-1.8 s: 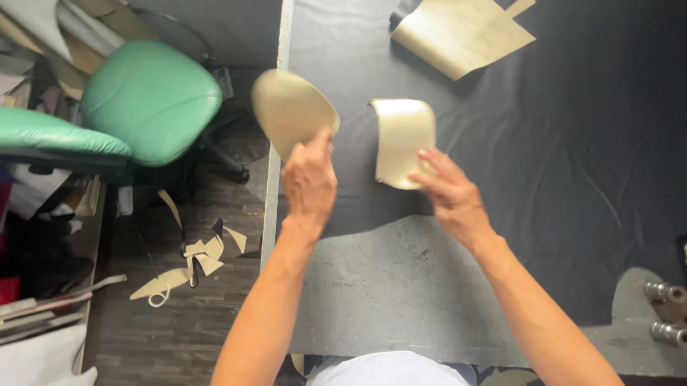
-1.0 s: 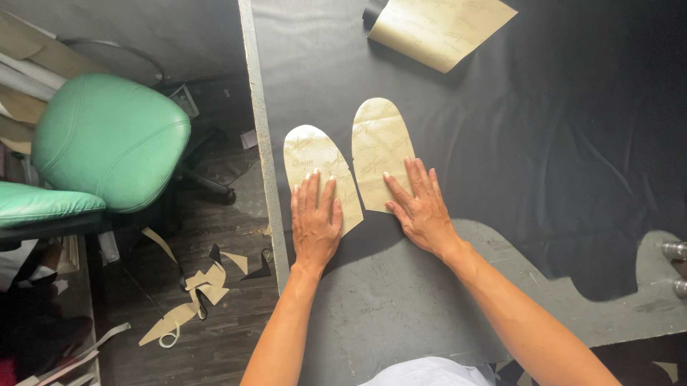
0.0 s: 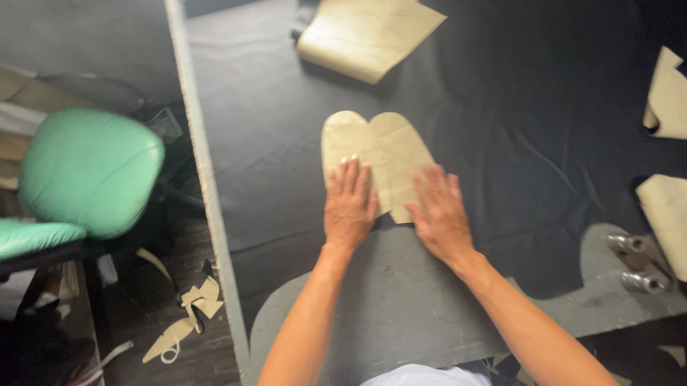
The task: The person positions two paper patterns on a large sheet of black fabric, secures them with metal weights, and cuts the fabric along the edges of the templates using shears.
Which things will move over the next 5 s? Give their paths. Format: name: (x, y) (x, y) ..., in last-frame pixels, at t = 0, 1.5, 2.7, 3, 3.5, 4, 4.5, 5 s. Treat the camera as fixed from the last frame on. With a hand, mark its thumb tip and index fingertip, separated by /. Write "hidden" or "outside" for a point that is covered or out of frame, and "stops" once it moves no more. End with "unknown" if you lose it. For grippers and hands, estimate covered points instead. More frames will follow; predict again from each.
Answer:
beige paper pattern: (351, 163) (532, 200) (511, 175) (580, 177) (616, 204) (604, 170) (576, 174) (579, 176)
beige paper pattern: (406, 166) (584, 144) (642, 177) outside (669, 133) (539, 191) (518, 198) (526, 196)
left hand: (374, 191)/(365, 164) (546, 234)/(538, 200) (530, 207)/(514, 175) (602, 211)/(585, 174) (557, 200)/(529, 164) (532, 205)/(509, 161) (511, 245)/(507, 180) (516, 239)/(512, 174)
right hand: (408, 207)/(416, 175) (568, 179)/(578, 149) (669, 178)/(675, 171) outside outside/(677, 155) (587, 199)/(581, 180) (568, 199)/(567, 169) (586, 192)/(587, 159)

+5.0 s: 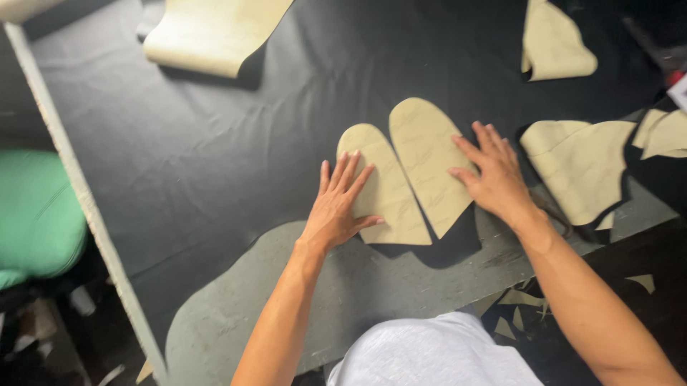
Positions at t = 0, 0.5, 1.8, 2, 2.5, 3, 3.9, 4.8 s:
beige paper pattern: (381, 188) (385, 183) (375, 175) stops
metal socket weight: (518, 206) (518, 206) (528, 187) (530, 192) (396, 175) (372, 145) stops
metal socket weight: (538, 243) (538, 243) (529, 228) (527, 226) (406, 204) (399, 212) (381, 209) (395, 184)
shears with red and black handles: (660, 59) (660, 59) (660, 59) (660, 59) (660, 59) (660, 59) (660, 59) (536, 179)
left hand: (383, 227)/(372, 164) (376, 218)/(354, 156) (373, 215)/(355, 153) (375, 220)/(355, 156) (374, 227)/(354, 163) (376, 222)/(354, 161) (349, 175)/(336, 158) (412, 185)/(392, 161)
right hand: (450, 173)/(452, 139) (468, 156)/(479, 114) (525, 215)/(537, 179) (528, 204)/(534, 182) (398, 185)/(400, 168) (398, 207)/(423, 160) (679, 137)/(675, 114) outside

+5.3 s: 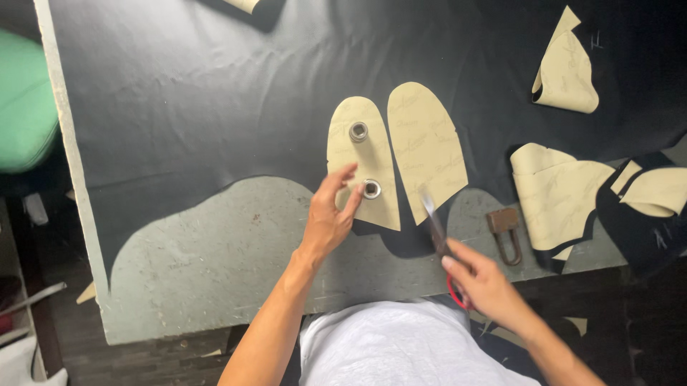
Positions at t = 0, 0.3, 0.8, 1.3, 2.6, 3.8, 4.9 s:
metal socket weight: (359, 132) (348, 132) (335, 119) stops
shears with red and black handles: (442, 247) (427, 301) (414, 314) (400, 292) (399, 262) (392, 219) (388, 173)
left hand: (364, 185)/(353, 160) (356, 149)/(346, 113) (371, 192)/(360, 157) (370, 221)/(368, 162) (371, 219)/(367, 160) (366, 214)/(363, 156) (362, 209)/(361, 154)
right hand: (447, 259)/(441, 240) (449, 316)/(436, 297) (416, 362)/(407, 328) (379, 334)/(392, 309) (381, 296)/(394, 285) (375, 250)/(385, 241) (376, 208)/(384, 200)

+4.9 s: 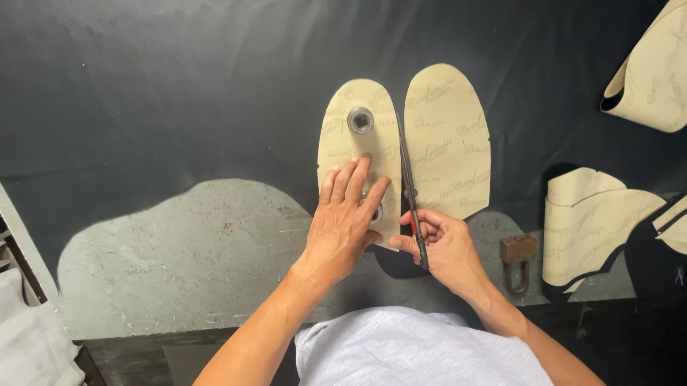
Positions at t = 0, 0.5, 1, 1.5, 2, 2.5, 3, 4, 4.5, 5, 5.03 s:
shears with red and black handles: (411, 195) (413, 179) (430, 152) (453, 122) (464, 97) (476, 170) (457, 250) (447, 261) (430, 258) (418, 255) (416, 254)
left hand: (375, 240)/(387, 180) (371, 236)/(382, 176) (375, 228)/(382, 166) (372, 221)/(382, 161) (368, 216)/(382, 162) (360, 209)/(357, 149) (350, 234)/(349, 214) (340, 243)/(347, 219) (327, 247)/(347, 218) (337, 243)/(322, 200) (338, 244)/(321, 200)
right hand: (392, 244)/(401, 228) (399, 226)/(405, 210) (427, 205)/(434, 187) (461, 173)/(474, 153) (494, 143)/(498, 119) (504, 219)/(483, 202) (480, 301)/(475, 270) (457, 309)/(461, 284) (443, 309)/(449, 283) (435, 306)/(439, 283) (434, 305)/(438, 282)

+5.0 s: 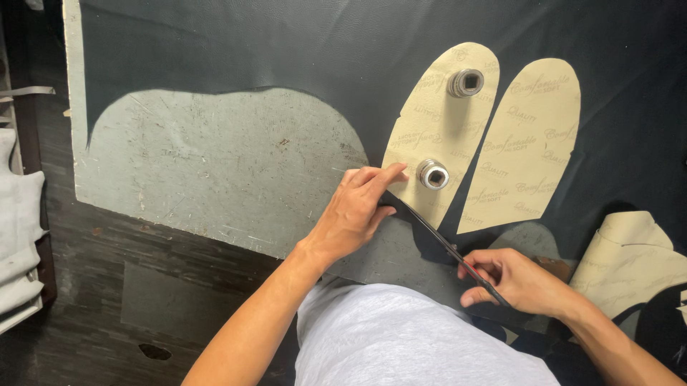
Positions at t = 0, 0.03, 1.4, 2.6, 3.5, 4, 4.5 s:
shears with red and black handles: (453, 252) (451, 250) (417, 251) (394, 243) (392, 230) (393, 218) (372, 204)
left hand: (392, 211)/(405, 163) (392, 213)/(404, 162) (385, 207)/(420, 167) (398, 144)/(439, 150) (402, 130)/(443, 139) (408, 122)/(447, 120) (404, 121)/(443, 121)
right hand: (458, 303)/(463, 285) (457, 302)/(462, 283) (415, 300)/(417, 280) (360, 284)/(371, 272) (356, 264)/(364, 251) (356, 253)/(364, 240) (332, 229)/(338, 221)

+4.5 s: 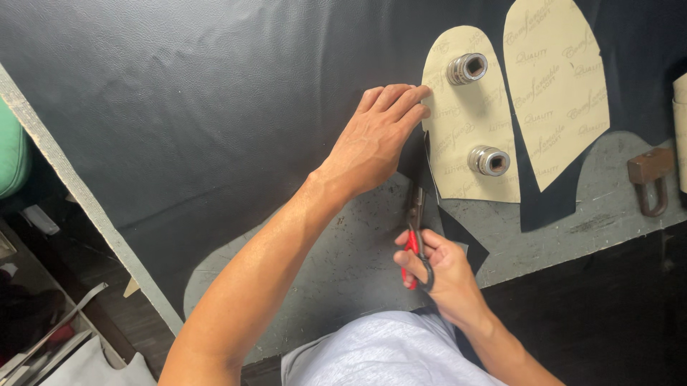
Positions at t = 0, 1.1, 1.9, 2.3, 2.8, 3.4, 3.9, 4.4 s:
shears with red and black handles: (415, 214) (470, 191) (433, 203) (419, 199) (417, 179) (403, 166) (403, 161) (376, 169)
left hand: (392, 134)/(422, 112) (392, 128)/(420, 109) (380, 127)/(428, 96) (387, 119)/(420, 52) (478, 116)/(471, 70) (471, 135)/(466, 71) (476, 128)/(467, 74) (475, 123)/(466, 74)
right hand: (396, 257)/(398, 246) (490, 242)/(480, 232) (425, 250)/(426, 240) (404, 244)/(407, 236) (401, 236)/(404, 237) (380, 212)/(387, 203) (364, 196)/(377, 203) (340, 168)/(352, 194)

